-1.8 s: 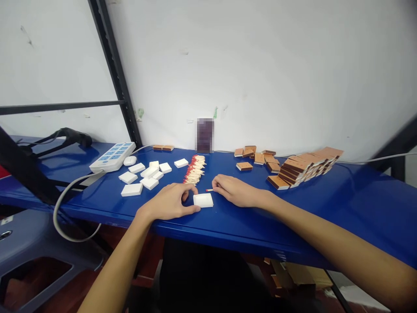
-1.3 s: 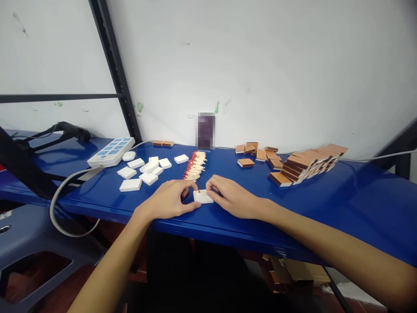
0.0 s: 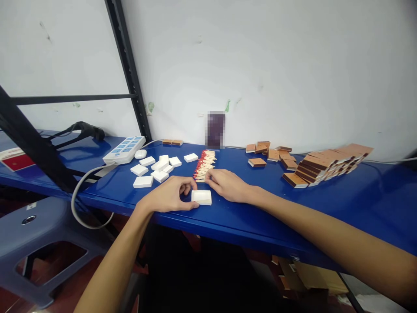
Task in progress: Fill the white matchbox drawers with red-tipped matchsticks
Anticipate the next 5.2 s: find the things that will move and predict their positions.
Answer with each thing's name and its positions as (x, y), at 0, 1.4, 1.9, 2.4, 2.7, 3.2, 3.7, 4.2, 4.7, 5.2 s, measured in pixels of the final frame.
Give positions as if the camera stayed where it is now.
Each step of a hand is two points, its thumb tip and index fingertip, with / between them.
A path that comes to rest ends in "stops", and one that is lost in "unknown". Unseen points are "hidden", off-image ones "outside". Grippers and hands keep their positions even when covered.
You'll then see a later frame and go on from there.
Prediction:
red-tipped matchstick: hidden (200, 178) (201, 181) (203, 184) (201, 184) (206, 181) (206, 194) hidden hidden hidden
left hand: (199, 205)/(195, 195) (201, 203)/(197, 191) (201, 206)/(199, 192) (205, 200)/(206, 183) (205, 201)/(205, 181) (204, 205)/(196, 188) (201, 204)/(199, 193) stops
right hand: (208, 180)/(210, 183) (207, 181)/(201, 182) (210, 182)/(206, 184) (211, 184)/(211, 187) (207, 184)/(208, 186) (213, 183)/(216, 186) (212, 197)/(214, 197) (210, 187)/(210, 191) (212, 182)/(214, 186) (216, 183)/(219, 188)

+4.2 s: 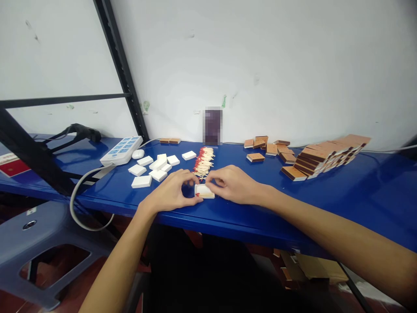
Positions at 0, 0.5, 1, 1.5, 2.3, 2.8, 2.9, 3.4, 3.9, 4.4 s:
right hand: (209, 184)/(209, 188) (211, 179)/(213, 183) (214, 180)/(218, 184) (211, 184)/(212, 188) (206, 176)/(210, 180) (211, 180)/(212, 183) (207, 185)/(210, 188) (204, 175)/(205, 178) (205, 178)/(209, 180) (204, 176)/(208, 180)

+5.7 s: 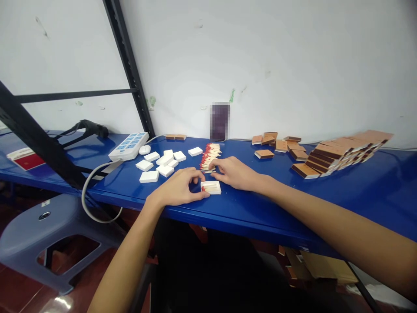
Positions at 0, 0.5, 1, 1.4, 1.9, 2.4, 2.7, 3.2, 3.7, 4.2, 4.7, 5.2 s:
red-tipped matchstick: (208, 171) (205, 171) (208, 174) (207, 182) (207, 182) hidden hidden hidden hidden hidden hidden hidden
red-tipped matchstick: hidden hidden hidden hidden hidden (207, 169) (207, 171) (212, 176) (211, 173) (211, 173) (213, 174) (208, 179)
right hand: (213, 173)/(211, 172) (211, 171)/(210, 174) (213, 171)/(215, 175) (212, 179)/(215, 182) (211, 180)/(217, 184) (211, 169)/(212, 173) (214, 171)/(214, 174) (217, 174)/(220, 177) (218, 171)/(220, 176) (217, 173)/(220, 176) (220, 178)/(222, 178) (215, 182)/(216, 186)

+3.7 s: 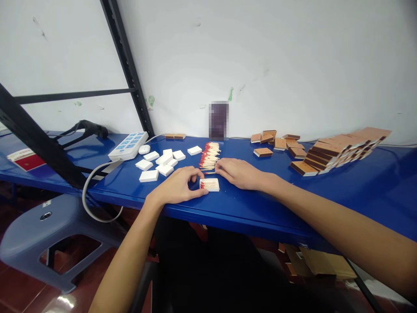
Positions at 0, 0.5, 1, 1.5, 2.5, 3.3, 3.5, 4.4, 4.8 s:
right hand: (217, 170)/(219, 175) (217, 172)/(219, 175) (219, 176)/(221, 177) (214, 181)/(216, 184) (213, 170)/(211, 172) (213, 172)/(216, 176) (209, 178)/(213, 182) (214, 169)/(213, 172) (213, 170)/(211, 174)

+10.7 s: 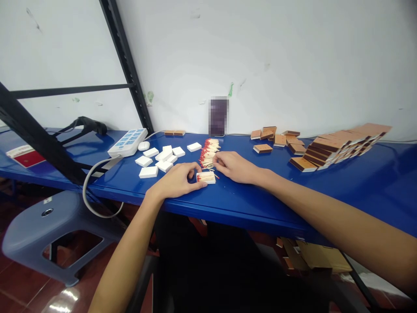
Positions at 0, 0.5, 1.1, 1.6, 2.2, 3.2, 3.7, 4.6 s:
right hand: (216, 165)/(218, 168) (221, 174)/(214, 176) (209, 170)/(212, 170) (217, 169)/(220, 173) (213, 174)/(216, 176) (209, 170)/(210, 172) (212, 169)/(214, 171) (214, 169)/(216, 171)

